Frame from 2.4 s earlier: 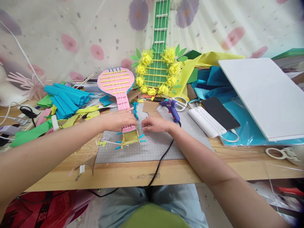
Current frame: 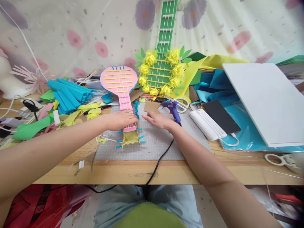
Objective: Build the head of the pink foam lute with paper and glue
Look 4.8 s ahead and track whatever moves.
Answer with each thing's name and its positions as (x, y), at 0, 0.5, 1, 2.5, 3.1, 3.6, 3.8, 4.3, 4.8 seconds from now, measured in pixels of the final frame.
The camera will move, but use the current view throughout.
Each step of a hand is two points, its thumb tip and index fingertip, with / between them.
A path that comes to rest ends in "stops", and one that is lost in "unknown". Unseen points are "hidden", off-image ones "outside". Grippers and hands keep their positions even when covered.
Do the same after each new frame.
right hand: (134, 116)/(139, 120) (133, 125)/(133, 126) (132, 126)/(132, 128) (131, 125)/(130, 128) (130, 126)/(129, 128) (129, 126)/(129, 129) (130, 127)/(129, 128) (138, 126)/(139, 128) (135, 125)/(137, 129)

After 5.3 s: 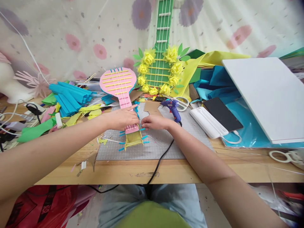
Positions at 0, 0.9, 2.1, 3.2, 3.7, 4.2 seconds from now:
left hand: (121, 125)/(128, 127) (123, 124)/(132, 126) (123, 125)/(131, 125) (126, 124)/(133, 123) (126, 122)/(133, 120) (125, 119)/(132, 117)
right hand: (134, 126)/(135, 130) (135, 125)/(136, 127) (134, 123)/(137, 125) (139, 125)/(143, 126) (139, 116)/(140, 118) (142, 101)/(139, 114)

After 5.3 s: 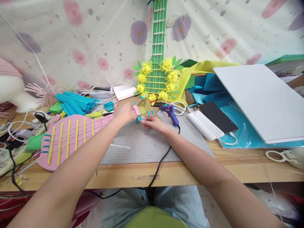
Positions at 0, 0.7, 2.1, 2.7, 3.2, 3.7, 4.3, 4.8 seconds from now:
pink foam lute with blue back: (85, 132) (84, 138) (83, 139) (82, 140) (82, 142) stops

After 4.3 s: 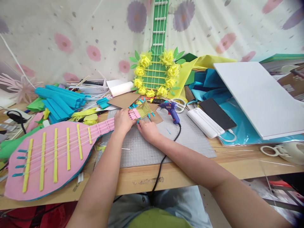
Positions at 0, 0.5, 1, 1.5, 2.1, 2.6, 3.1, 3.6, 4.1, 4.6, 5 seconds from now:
pink foam lute with blue back: (76, 145) (76, 146) (73, 147) (75, 146) (77, 146) (76, 146) (74, 147) (74, 147) (74, 147) (83, 154) (102, 158)
blue hot glue gun: (171, 110) (171, 110) (171, 110) (171, 110) (171, 110) (172, 108) (171, 111) (172, 110) (173, 107) (176, 106) (155, 104)
crumpled blue paper strip: hidden hidden hidden (130, 112) (130, 112) (130, 112) (130, 112) (103, 100) stops
left hand: (125, 120)/(121, 112) (125, 121)/(121, 112) (124, 123)/(119, 116) (126, 128)/(122, 119) (115, 123)/(110, 113) (124, 130)/(118, 113) (121, 115)/(119, 113) (108, 113)/(106, 102) (118, 130)/(116, 124) (120, 107)/(111, 106) (117, 96)/(117, 102)
right hand: (129, 124)/(130, 125) (129, 124)/(131, 125) (131, 125)/(133, 126) (152, 123)/(157, 129) (162, 122)/(168, 127) (157, 117)/(162, 112) (158, 115)/(160, 113) (158, 115)/(161, 112) (159, 112)/(161, 112) (157, 112)/(156, 112) (139, 109)/(139, 105)

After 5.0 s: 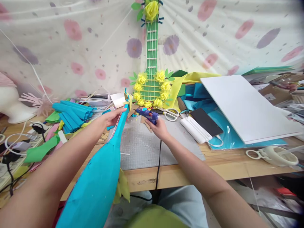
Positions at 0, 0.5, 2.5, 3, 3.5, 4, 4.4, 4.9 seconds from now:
pink foam lute with blue back: (105, 161) (107, 162) (110, 161) (109, 162) (108, 161) (89, 131) (97, 138) (95, 138)
blue hot glue gun: (149, 115) (138, 116) (134, 117) (133, 118) (138, 122) (167, 116) stops
left hand: (118, 110)/(118, 114) (117, 108)/(117, 114) (116, 109)/(117, 114) (115, 109)/(116, 115) (116, 109)/(115, 113) (120, 128)/(120, 120) (123, 139)/(124, 128) (124, 139)/(124, 128)
right hand: (136, 120)/(137, 116) (126, 120)/(128, 118) (123, 122)/(126, 120) (123, 122)/(125, 121) (127, 126)/(130, 124) (155, 119)/(157, 117) (156, 120)/(159, 117) (156, 121)/(159, 121)

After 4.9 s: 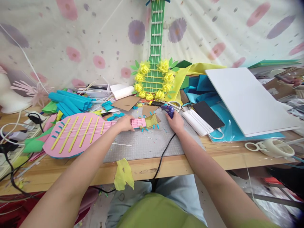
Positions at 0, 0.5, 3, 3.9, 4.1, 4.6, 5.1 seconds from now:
right hand: (157, 114)/(160, 113) (161, 114)/(169, 102) (136, 120)/(129, 107) (143, 113)/(141, 110) (143, 112)/(141, 110) (141, 111)/(140, 107) (142, 111)/(142, 105)

